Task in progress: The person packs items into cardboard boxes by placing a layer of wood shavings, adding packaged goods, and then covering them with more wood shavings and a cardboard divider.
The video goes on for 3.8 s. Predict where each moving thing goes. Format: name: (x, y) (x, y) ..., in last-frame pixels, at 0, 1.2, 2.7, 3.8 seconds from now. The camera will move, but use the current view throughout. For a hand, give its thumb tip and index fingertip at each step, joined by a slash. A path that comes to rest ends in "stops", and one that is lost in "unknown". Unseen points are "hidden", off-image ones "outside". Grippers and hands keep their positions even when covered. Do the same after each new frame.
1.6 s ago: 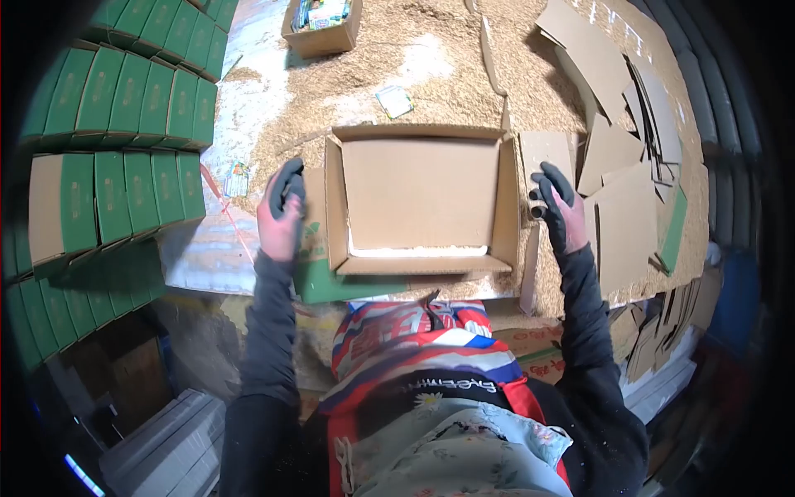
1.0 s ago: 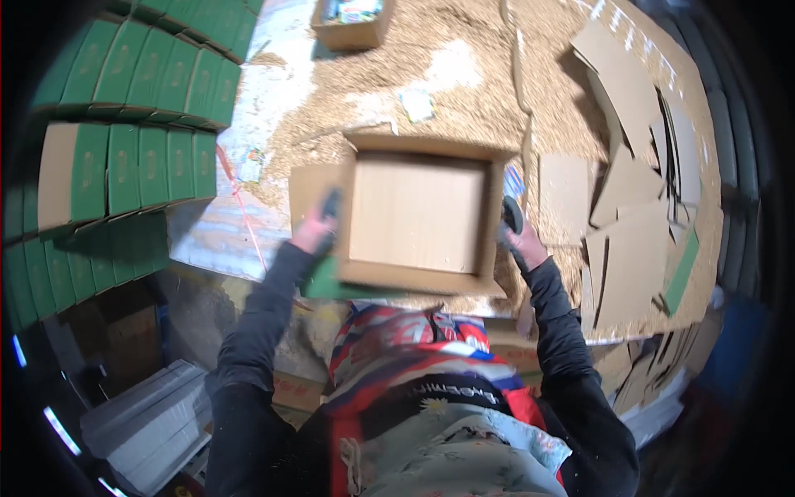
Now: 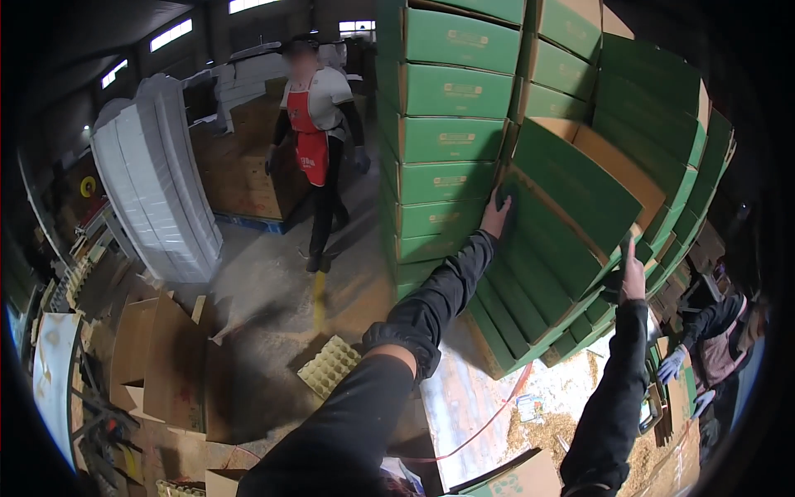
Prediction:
green cardboard box: (515, 478) outside outside outside
left hand: (510, 199)/(500, 184) outside outside (561, 483)/(573, 468)
right hand: (627, 256)/(640, 234) outside outside unknown

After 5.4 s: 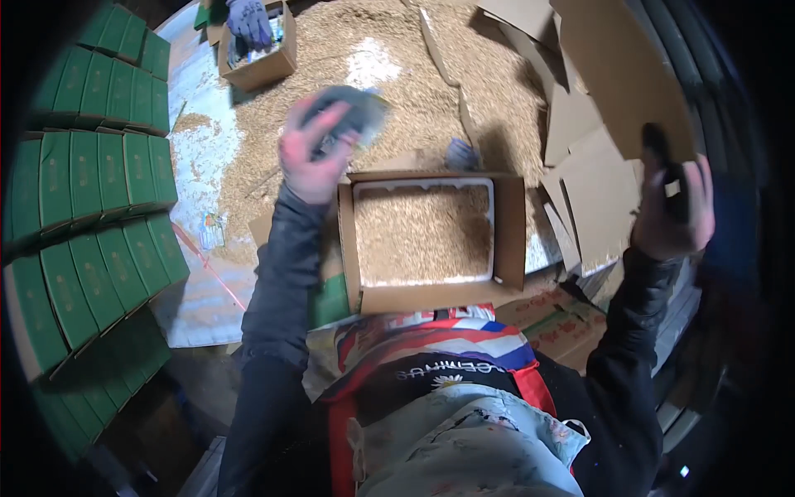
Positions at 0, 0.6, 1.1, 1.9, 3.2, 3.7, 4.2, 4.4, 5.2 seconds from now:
green cardboard box: (432, 240) (432, 240) (432, 240) (23, 213) hidden hidden hidden hidden hidden
green cardboard box: (323, 286) (323, 286) (323, 286) (323, 286) (333, 259) (299, 237) (333, 203) (320, 195) (325, 253)
foam tray of wood shavings: hidden hidden hidden hidden hidden hidden hidden (516, 231) (470, 222)
cardboard divider sheet: (627, 75) (439, 227) (442, 217) hidden hidden hidden hidden hidden hidden
left hand: (369, 136)/(367, 108) (398, 264)/(405, 232) (450, 277)/(465, 236) (60, 396)/(57, 398) (234, 336)/(236, 315) (193, 258)/(188, 243) (351, 202)/(356, 166) (251, 172)/(245, 136) (252, 256)/(236, 241)
right hand: (661, 156)/(673, 144) (433, 297)/(437, 272) (545, 220)/(539, 201) (99, 176)/(91, 154) (353, 243)/(335, 221) (441, 283)/(438, 279) (392, 246)/(420, 166) (378, 205)/(423, 145) (529, 201)/(527, 200)

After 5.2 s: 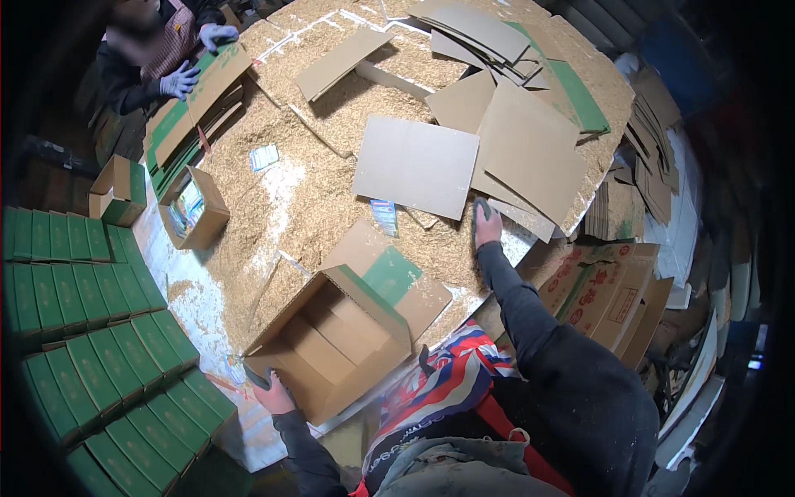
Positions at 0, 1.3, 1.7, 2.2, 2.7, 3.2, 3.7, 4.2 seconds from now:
green cardboard box: (329, 344) (358, 310) (358, 310) (358, 310) (358, 310) (358, 310) (289, 323) hidden
foam tray of wood shavings: (441, 255) (311, 312) (353, 310) (380, 325) hidden hidden hidden hidden
cardboard divider sheet: (416, 166) (416, 166) (416, 166) (359, 196) (297, 275) (349, 309) (307, 317) hidden
left hand: (272, 370)/(256, 364) (251, 352)/(252, 325) (284, 334)/(264, 316) (271, 176)/(265, 167) (288, 335)/(277, 317) (257, 359)/(266, 342) (254, 381)/(238, 361) unknown
right hand: (479, 206)/(479, 205) (348, 286)/(338, 266) (382, 274)/(370, 245) (393, 177)/(393, 173) (386, 316)/(367, 319) (444, 225)/(430, 204) (347, 266)/(337, 215) unknown

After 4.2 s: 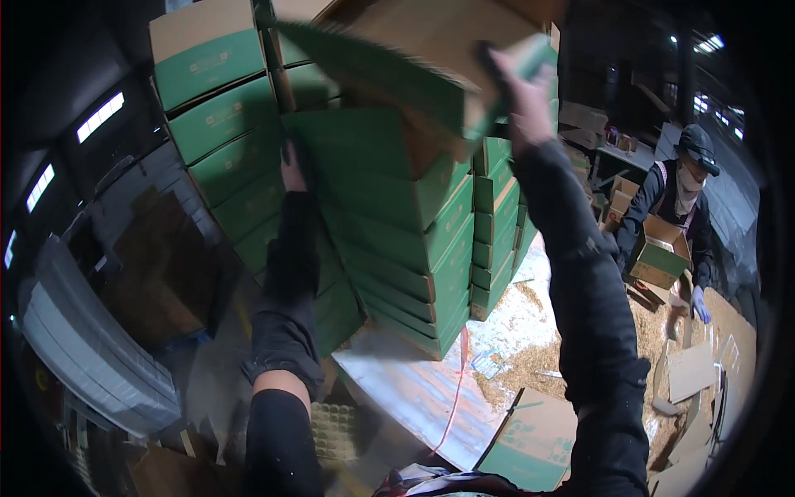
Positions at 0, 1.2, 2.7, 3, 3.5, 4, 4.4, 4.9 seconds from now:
green cardboard box: (528, 441) (584, 439) (602, 419) (561, 436) (552, 442) (571, 434) (577, 433) (573, 447)
foam tray of wood shavings: hidden (671, 384) (671, 384) (671, 384) (671, 384) (667, 383) (662, 368) (633, 401)
left hand: (305, 154)/(289, 135) (515, 412)/(518, 406) (520, 448)/(534, 418) (541, 412)/(533, 394) (534, 420)/(520, 405) (545, 416)/(541, 396) (551, 417)/(546, 394) (566, 384)/(563, 379)
right hand: (498, 52)/(510, 59) (620, 442)/(637, 414) (668, 410)/(656, 412) (641, 412)/(643, 406) (636, 419)/(655, 407) (662, 406)/(662, 424) (676, 395)/(670, 396) (648, 421)/(645, 416)

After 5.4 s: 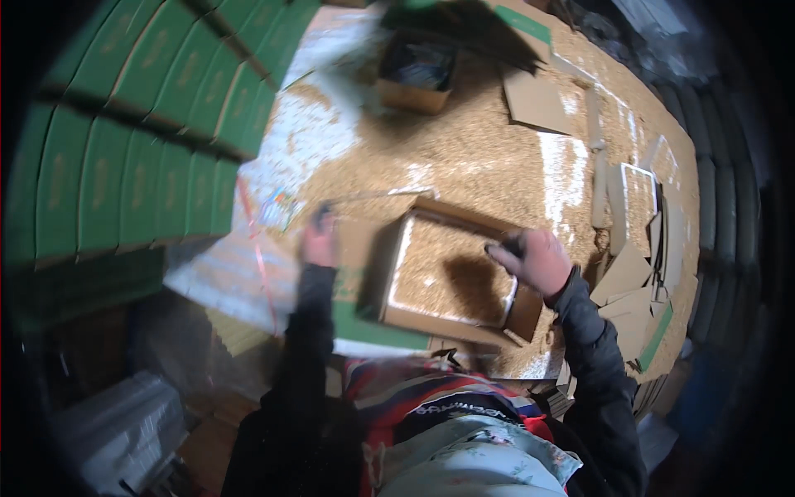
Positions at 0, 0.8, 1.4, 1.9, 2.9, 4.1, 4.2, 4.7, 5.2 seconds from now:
green cardboard box: (460, 273) (452, 274) (452, 274) (397, 218) hidden hidden hidden hidden hidden
green cardboard box: (363, 292) (363, 292) (363, 292) (363, 292) (363, 292) (528, 213) (507, 246) (515, 254) (411, 299)
cardboard divider sheet: (537, 99) (556, 135) (463, 277) (432, 227) hidden hidden hidden hidden hidden
left hand: (330, 214)/(324, 207) (467, 300)/(473, 279) (347, 250)/(345, 229) (283, 259)/(273, 198) (265, 282)/(257, 268) (231, 291)/(228, 273) (227, 275)/(227, 259) (362, 239)/(351, 193) (357, 291)/(353, 282)
right hand: (495, 249)/(511, 249) (602, 198)/(609, 178) (544, 298)/(552, 273) (497, 240)/(517, 191) (385, 197)/(395, 186) (564, 262)/(585, 250) (545, 326)/(572, 303) (576, 309)/(590, 283) (581, 337)/(580, 324)

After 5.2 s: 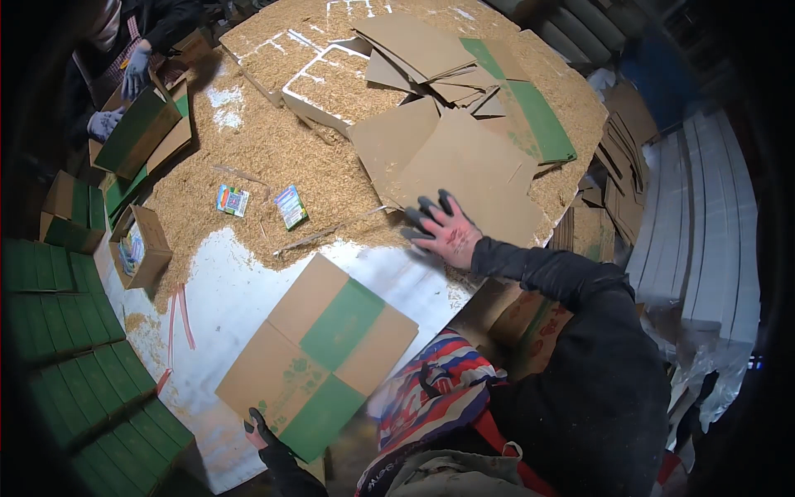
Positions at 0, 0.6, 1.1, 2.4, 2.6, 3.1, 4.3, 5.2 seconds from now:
green cardboard box: (317, 354) (286, 333) (335, 326) (313, 297) (306, 314) (313, 336) (340, 367) (340, 367)
foam tray of wood shavings: hidden hidden (532, 246) (532, 246) (532, 246) (532, 246) (337, 297) (355, 300)
cardboard divider sheet: (472, 174) (472, 174) (472, 174) (472, 174) (472, 174) (472, 174) (472, 174) (502, 133)
small colorful packet: (291, 207) (291, 207) (291, 207) (291, 207) (291, 207) (291, 207) (291, 207) (238, 211)
left hand: (253, 404)/(254, 397) (235, 401)/(229, 389) (271, 391)/(272, 369) (301, 263)/(304, 243) (216, 313)/(197, 294) (255, 368)/(244, 352) (265, 303)/(260, 286) (263, 225)/(251, 202)
right hand: (436, 236)/(418, 230) (314, 310)/(290, 269) (375, 386)/(354, 377) (358, 298)/(346, 245) (336, 270)/(327, 230) (378, 307)/(379, 282) (415, 257)/(407, 238) (524, 193)/(525, 165)

